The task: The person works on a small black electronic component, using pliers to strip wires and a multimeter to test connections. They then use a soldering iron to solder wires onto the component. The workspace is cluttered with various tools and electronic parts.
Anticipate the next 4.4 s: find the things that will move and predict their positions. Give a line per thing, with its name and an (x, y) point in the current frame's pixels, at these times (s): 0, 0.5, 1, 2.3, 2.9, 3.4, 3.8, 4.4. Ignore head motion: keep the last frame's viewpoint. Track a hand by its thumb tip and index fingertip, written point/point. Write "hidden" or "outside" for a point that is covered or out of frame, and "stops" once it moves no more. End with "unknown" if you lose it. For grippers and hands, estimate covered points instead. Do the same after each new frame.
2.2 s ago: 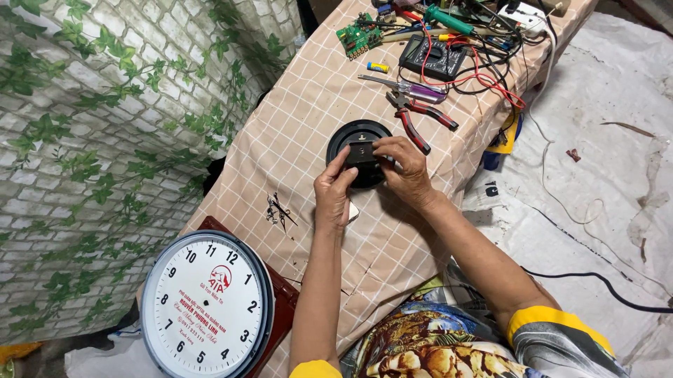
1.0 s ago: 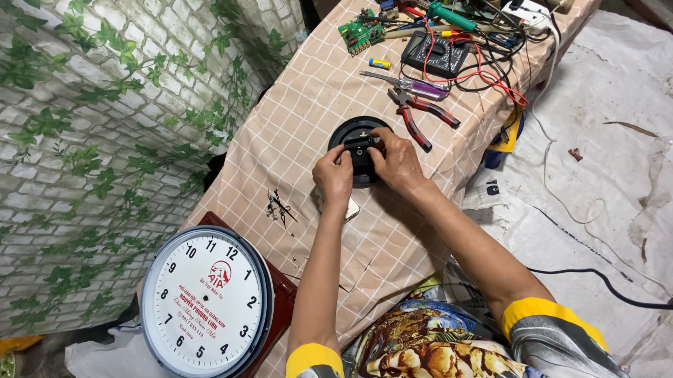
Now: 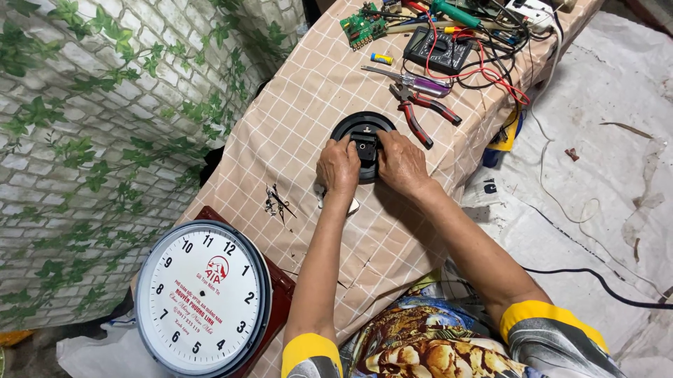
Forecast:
small coil circuit board: hidden hidden (328, 197) (322, 199) (339, 186) (340, 185) (333, 184) (353, 158)
left hand: (353, 143)/(349, 135) (352, 147)/(352, 139) (325, 206)/(317, 184) (324, 206)/(317, 194) (345, 192)/(337, 174) (346, 194)/(333, 170) (337, 196)/(324, 175) (334, 183)/(325, 167)
right hand: (381, 152)/(377, 138) (379, 166)/(379, 150) (358, 220)/(351, 200) (357, 206)/(359, 193) (350, 195)/(347, 185) (347, 192)/(344, 181) (342, 190)/(340, 184) (361, 165)/(362, 159)

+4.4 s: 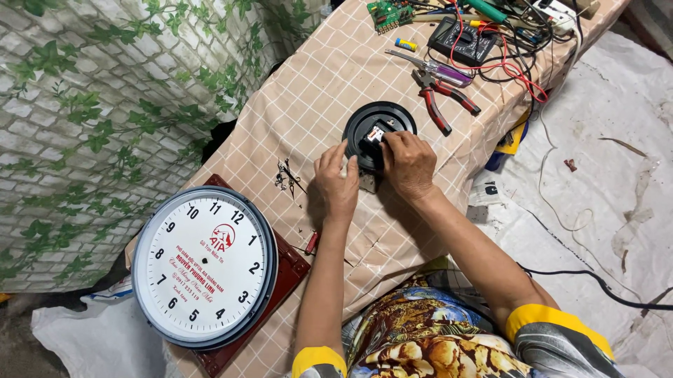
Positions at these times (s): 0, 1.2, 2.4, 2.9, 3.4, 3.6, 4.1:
small coil circuit board: (375, 134) (385, 109) stops
left hand: (353, 159)/(347, 141) (395, 150)/(370, 124) (457, 44)/(448, 37) (428, 20)/(431, 8) (446, 9)/outside (445, 9)/outside (413, 22)/(418, 13)
right hand: (383, 143)/(385, 137) (404, 135)/(402, 123) (468, 39)/(465, 40) (469, 44)/(465, 43) (471, 40)/(466, 42) (471, 39)/(466, 42) (463, 15)/(465, 20)

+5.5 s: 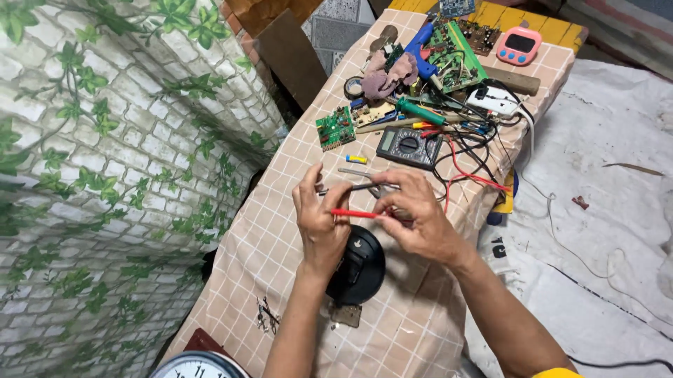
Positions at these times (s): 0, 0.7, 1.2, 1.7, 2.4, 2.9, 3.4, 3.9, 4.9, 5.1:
round black clock body: (351, 265) (351, 265) (348, 258) (337, 238) (331, 238) stops
red multimeter probe: (354, 213) (346, 293) (352, 299) (335, 276) (368, 278) (373, 276) (374, 277) (375, 278) (373, 274) (369, 274)
black multimeter probe: (360, 187) (353, 283) (352, 290) (352, 272) (372, 272) (375, 269) (376, 269) (377, 271) (375, 266) (371, 266)
left hand: (347, 192)/(350, 188) (356, 289)/(360, 281) (356, 292)/(361, 289) (341, 271)/(348, 266) (373, 272)/(383, 269) (376, 270)/(386, 268) (377, 272)/(387, 270) (377, 272)/(387, 270) (377, 269)/(387, 267) (371, 268)/(379, 264)
right hand: (373, 219)/(376, 213) (365, 309)/(364, 301) (379, 291)/(350, 241) (363, 271)/(358, 230) (406, 144)/(402, 138) (403, 139)/(409, 134) (403, 140)/(408, 136) (406, 144)/(407, 140) (406, 155)/(408, 140) (375, 222)/(375, 207)

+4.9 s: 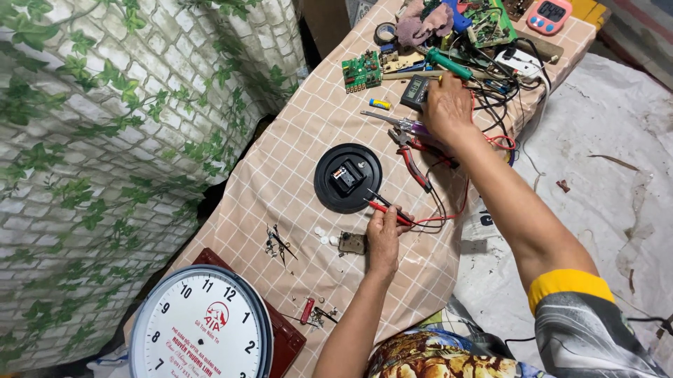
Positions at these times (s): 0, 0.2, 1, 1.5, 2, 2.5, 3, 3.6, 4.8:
red multimeter probe: (386, 212) (382, 211) (339, 197) (340, 192) (338, 190) stops
black multimeter probe: (389, 205) (385, 204) (365, 194) (356, 190) (355, 189) stops
left hand: (391, 207)/(399, 207) (386, 205)/(392, 204) (351, 208)/(342, 195) (342, 200)/(334, 189) (342, 198)/(333, 187) (339, 197)/(333, 185) stops
right hand: (430, 107)/(435, 92) (400, 159)/(400, 147) (376, 205)/(369, 192) (369, 203)/(360, 191) (369, 202)/(360, 193) stops

